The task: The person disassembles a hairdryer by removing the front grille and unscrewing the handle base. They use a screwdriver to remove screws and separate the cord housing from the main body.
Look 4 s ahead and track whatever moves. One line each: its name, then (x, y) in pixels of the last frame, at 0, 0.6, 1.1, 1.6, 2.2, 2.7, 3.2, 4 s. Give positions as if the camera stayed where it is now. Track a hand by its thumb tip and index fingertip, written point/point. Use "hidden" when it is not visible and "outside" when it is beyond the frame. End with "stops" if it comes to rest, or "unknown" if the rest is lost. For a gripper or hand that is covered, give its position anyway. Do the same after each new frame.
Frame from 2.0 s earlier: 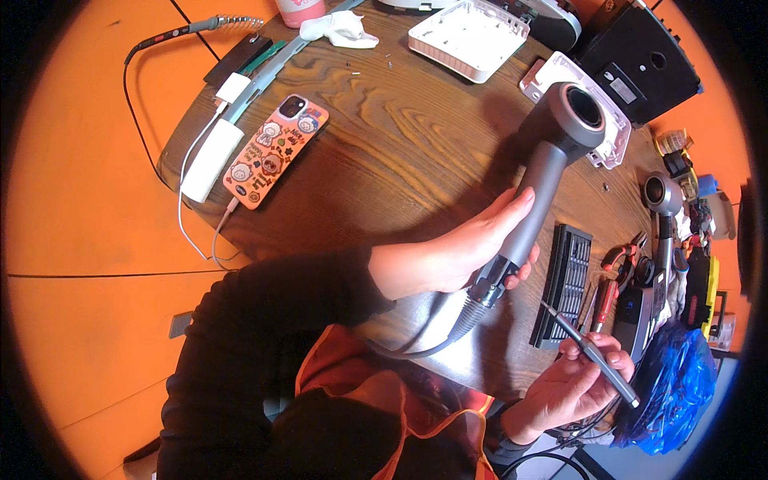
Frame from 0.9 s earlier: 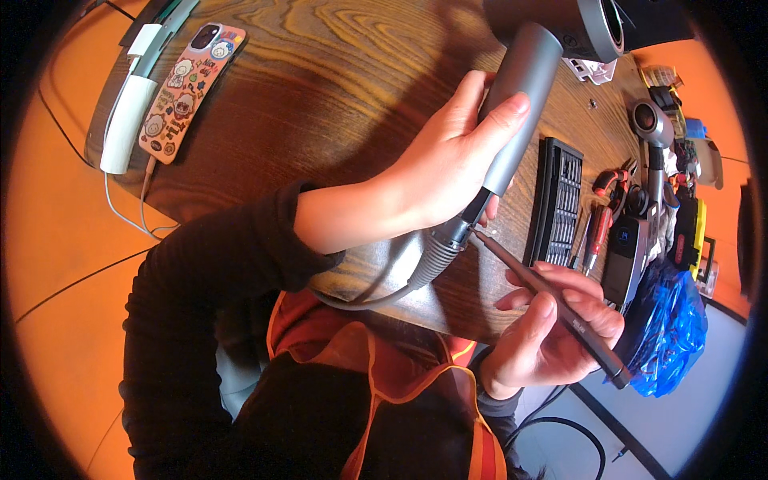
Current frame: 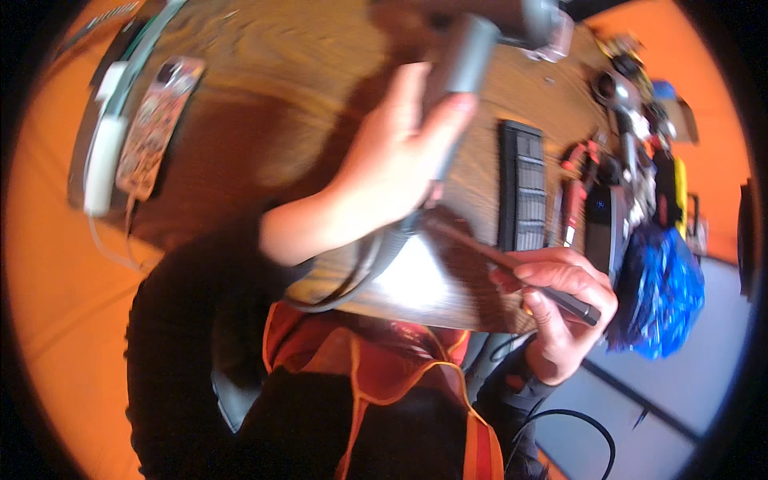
gray hairdryer with cord: (461, 65) (453, 67) (459, 73) (462, 72) (451, 65) (452, 62) (450, 63) (441, 60)
slim dark precision screwdriver: (518, 269) hidden hidden hidden (551, 180) stops
yellow-handled screwdriver: (551, 230) (551, 230) (589, 257) (635, 295) (526, 316) (514, 289) (525, 260) (521, 259)
left hand: (461, 97)/(446, 81) (454, 102)/(439, 101) (470, 104)/(442, 90) (474, 102)/(440, 84) (458, 80)/(448, 97) (463, 84)/(448, 92) (461, 91)/(442, 92) (463, 91)/(434, 73)
right hand: (528, 288)/(531, 272) (560, 218)/(547, 180) (551, 240)/(559, 228) (661, 262)/(671, 228) (563, 309)/(542, 284) (552, 279)/(534, 265) (541, 222)/(615, 200) (571, 262)/(547, 245)

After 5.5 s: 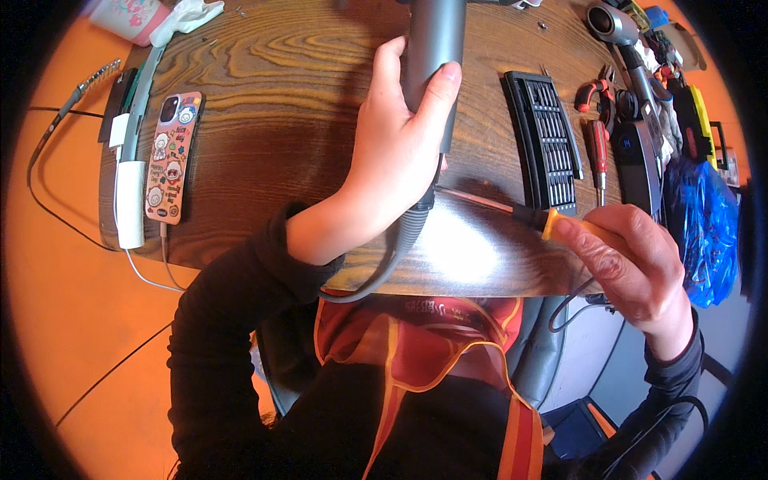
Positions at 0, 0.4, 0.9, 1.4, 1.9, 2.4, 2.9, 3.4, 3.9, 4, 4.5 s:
gray hairdryer with cord: (436, 36) (451, 45) (435, 39) (421, 33) (408, 28) (416, 31) (419, 24) (416, 26) (425, 28) stops
left hand: (458, 68)/(425, 52) (471, 82)/(441, 61) (460, 71)/(430, 60) (443, 55)/(419, 51) (430, 42)/(408, 40) (439, 46)/(412, 39) (443, 51)/(412, 36) (442, 54)/(411, 42) (448, 60)/(419, 46) stops
right hand: (586, 258)/(571, 222) (585, 237)/(560, 229) (595, 265)/(564, 217) (578, 259)/(555, 222) (585, 248)/(570, 236) (568, 252)/(558, 202) (572, 231)/(554, 231) (592, 198)/(551, 214) (581, 228)/(562, 190) (587, 195)/(554, 209) (569, 239)/(554, 199)

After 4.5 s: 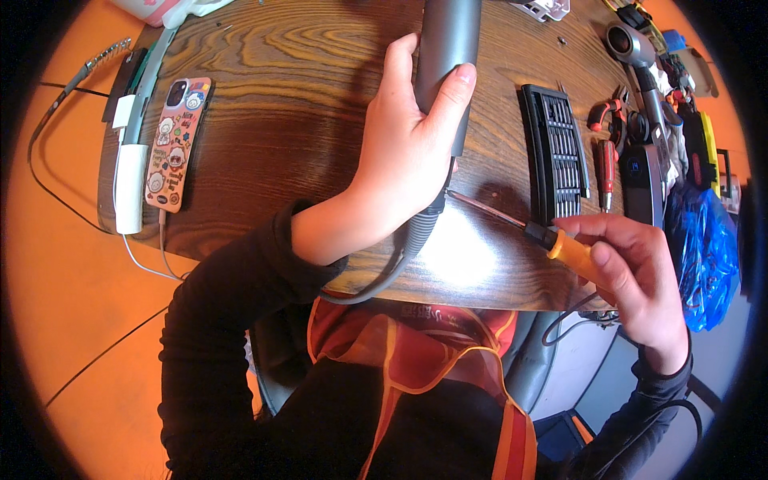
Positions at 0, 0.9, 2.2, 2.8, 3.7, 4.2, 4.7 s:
gray hairdryer with cord: (450, 34) (436, 29) (431, 28) (431, 28) (437, 31) (438, 28) (410, 19)
yellow-handled screwdriver: (551, 241) (547, 228) (549, 223) (548, 223) (554, 221) (547, 228) (537, 165)
left hand: (471, 71)/(439, 52) (458, 59)/(430, 44) (457, 57)/(429, 45) (456, 55)/(428, 45) (464, 58)/(433, 44) (459, 52)/(426, 34) (432, 28)/(413, 23)
right hand: (574, 259)/(562, 218) (569, 258)/(558, 214) (576, 253)/(572, 230) (566, 250)/(581, 232) (579, 257)/(586, 205) (574, 249)/(582, 233) (564, 182)/(580, 171)

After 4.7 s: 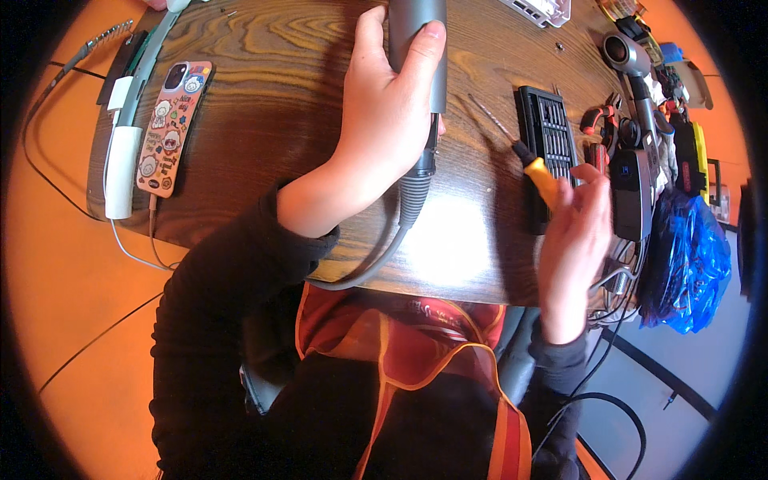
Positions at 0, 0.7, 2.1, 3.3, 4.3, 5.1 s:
gray hairdryer with cord: (416, 14) (435, 25) (436, 24) (432, 25) stops
yellow-handled screwdriver: (530, 163) (500, 144) (553, 173) (573, 206) (573, 212) (572, 213)
left hand: (438, 25)/(418, 19) (458, 42)/(427, 24) (465, 42)/(432, 24) (465, 36)/(431, 38) (463, 39)/(434, 29) (465, 39)/(438, 31)
right hand: (556, 181)/(572, 171) (440, 181)/(453, 174) (584, 236)/(606, 192) (639, 224)/(642, 194) (654, 260)/(678, 241) (658, 264)/(677, 237)

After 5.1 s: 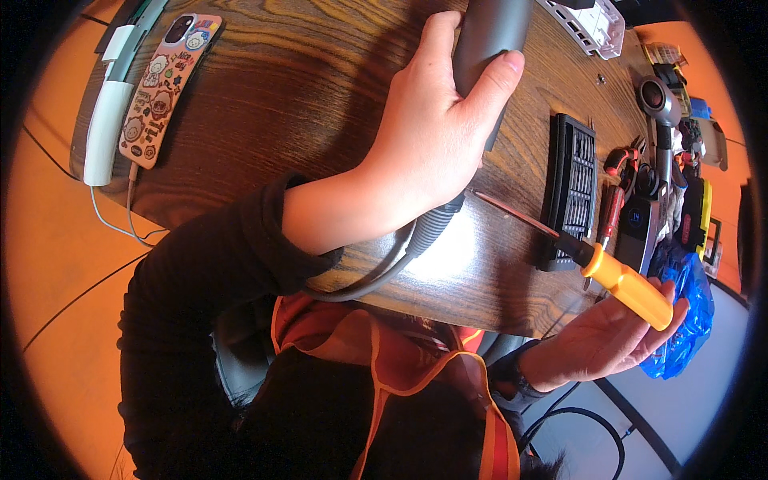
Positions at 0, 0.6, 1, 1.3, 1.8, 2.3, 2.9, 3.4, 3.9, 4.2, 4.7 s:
gray hairdryer with cord: (493, 28) (497, 29) (495, 27) (494, 28) (531, 49) (529, 79) (552, 68) stops
yellow-handled screwdriver: (583, 254) (583, 254) (579, 243) (574, 237) (539, 229) (526, 237) (506, 237) (510, 232) (525, 227) (584, 236) (542, 209)
left hand: (536, 56)/(497, 34) (526, 62)/(489, 35) (517, 61)/(479, 37) (522, 58)/(486, 41) (515, 102)/(487, 77) (489, 147)/(464, 89) unknown
right hand: (653, 325)/(674, 301) (646, 323)/(673, 305) (642, 295)/(665, 277) (637, 286)/(656, 251) (589, 243)/(595, 230) (583, 237)/(577, 240) (554, 247)/(562, 237) (562, 246)/(569, 236) (567, 235)/(577, 227) (586, 227)/(588, 217) (593, 227)/(600, 208)

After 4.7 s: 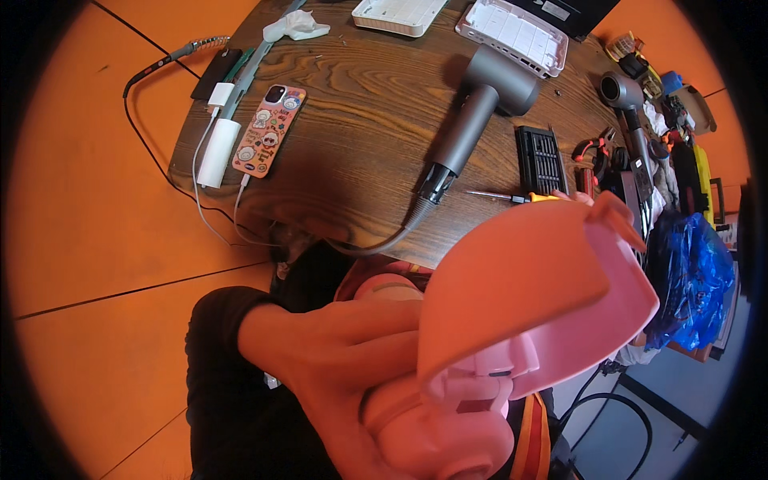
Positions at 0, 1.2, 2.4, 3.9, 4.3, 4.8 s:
gray hairdryer with cord: (473, 118) (473, 118) (473, 118) (478, 114) (467, 96) (451, 94)
yellow-handled screwdriver: (528, 199) hidden (571, 218) (606, 162) (541, 253) (527, 253)
pink and white water bottle: (462, 384) (468, 257) outside (258, 14) hidden hidden
left hand: (412, 476)/(502, 430) (483, 320)/(476, 169) outside (469, 152)/(438, 136) (468, 108)/(469, 126) (470, 101)/(469, 120)
right hand: (570, 201)/(573, 188) (542, 307)/(553, 278) (647, 216)/(600, 196) (612, 199)/(627, 184) (582, 285)/(570, 261) (551, 282)/(550, 266)

